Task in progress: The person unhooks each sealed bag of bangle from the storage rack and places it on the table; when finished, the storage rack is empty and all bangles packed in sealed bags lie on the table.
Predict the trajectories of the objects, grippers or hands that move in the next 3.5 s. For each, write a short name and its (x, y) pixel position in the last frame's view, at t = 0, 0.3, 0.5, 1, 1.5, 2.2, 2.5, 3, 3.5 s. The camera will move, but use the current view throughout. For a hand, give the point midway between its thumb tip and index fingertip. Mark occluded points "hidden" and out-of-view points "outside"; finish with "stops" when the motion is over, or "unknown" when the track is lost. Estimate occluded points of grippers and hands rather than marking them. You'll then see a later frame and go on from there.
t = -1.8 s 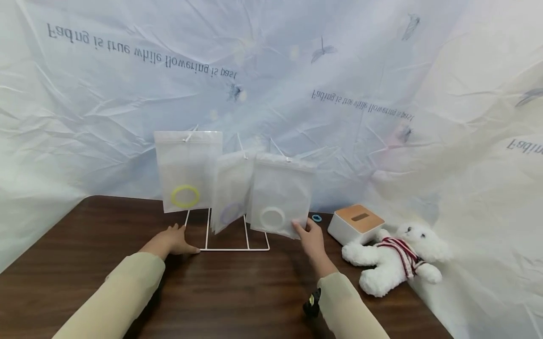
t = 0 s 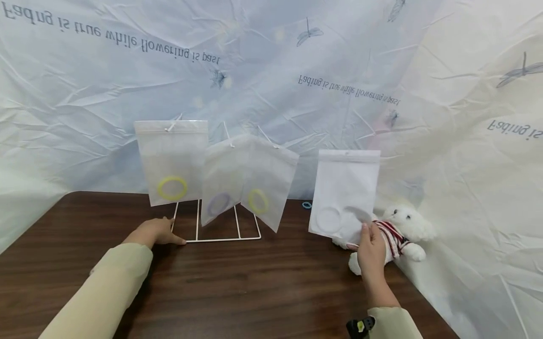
sealed bag with white bangle: (344, 196) (317, 207) (307, 207) (296, 219) stops
sealed bag with yellow bangle: (271, 185) (271, 185) (271, 185) (271, 185) (271, 185) (271, 185) (271, 185) (276, 190) (287, 199)
right hand: (365, 224) (341, 225) (327, 222) (315, 226) (315, 227) (287, 196) (277, 204) (292, 212) (306, 217)

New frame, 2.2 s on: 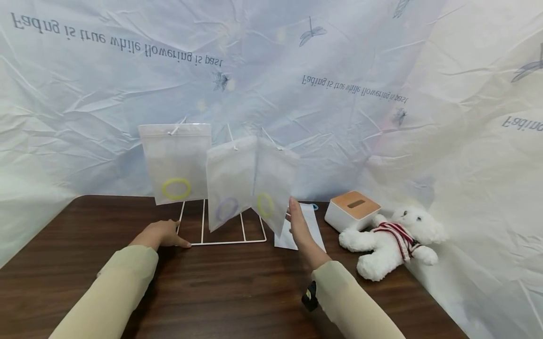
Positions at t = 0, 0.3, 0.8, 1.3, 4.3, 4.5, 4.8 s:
sealed bag with yellow bangle: (276, 186) (276, 186) (280, 192) (290, 201) (349, 313) (356, 305) (356, 305)
right hand: (291, 197) (281, 206) (296, 214) (310, 219) (345, 287) (306, 258) (271, 212)

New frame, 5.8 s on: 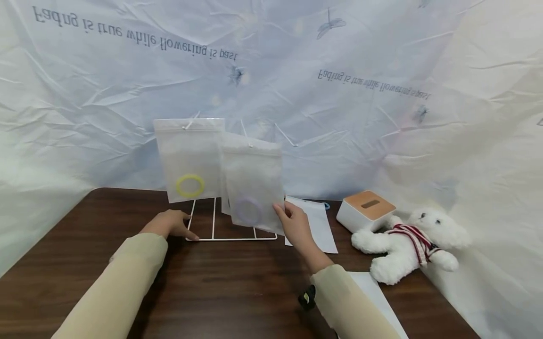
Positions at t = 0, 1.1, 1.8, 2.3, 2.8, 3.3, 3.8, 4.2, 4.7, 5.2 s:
sealed bag with purple bangle: (254, 186) (262, 218) (278, 300) (287, 312) (298, 317) (301, 317) (299, 317) (294, 310) stops
right hand: (272, 208) (281, 242) (299, 311) outside outside outside outside (297, 275) (272, 182) (263, 187)

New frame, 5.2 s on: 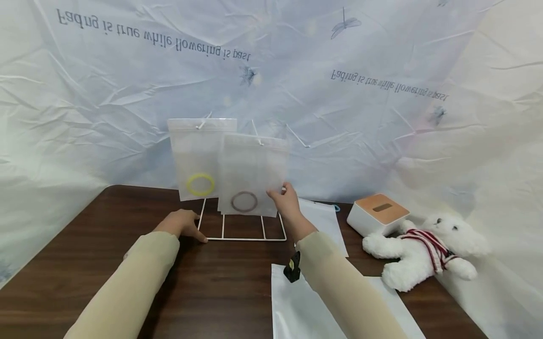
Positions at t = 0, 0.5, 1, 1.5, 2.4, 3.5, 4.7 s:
sealed bag with brown bangle: (252, 175) (261, 185) (265, 194) (263, 202) (241, 287) (229, 309) (230, 311)
right hand: (273, 187) (275, 202) (279, 214) (278, 223) (256, 291) outside (283, 179)

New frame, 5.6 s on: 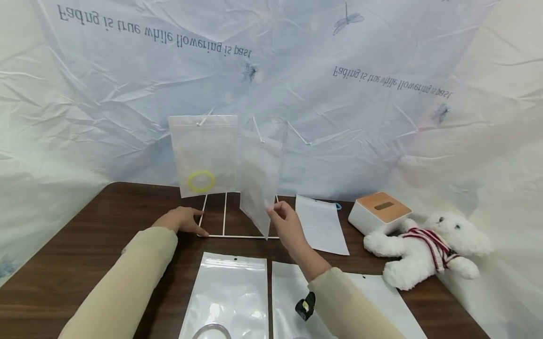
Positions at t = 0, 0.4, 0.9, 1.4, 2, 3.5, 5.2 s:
sealed bag with white bangle: (260, 184) (255, 191) (257, 199) (231, 255) (203, 291) (165, 303) (159, 303)
right hand: (268, 211) (272, 217) (279, 223) (255, 260) (230, 297) (180, 334) (272, 236)

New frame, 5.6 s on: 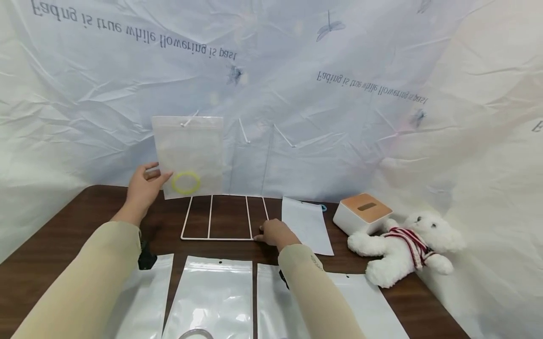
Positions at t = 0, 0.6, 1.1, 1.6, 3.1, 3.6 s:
sealed bag with yellow bangle: (189, 156) (183, 161) (177, 176) (156, 177) (146, 216) (150, 219)
left hand: (162, 168) (154, 172) (138, 180) (114, 177) (106, 208) (139, 183)

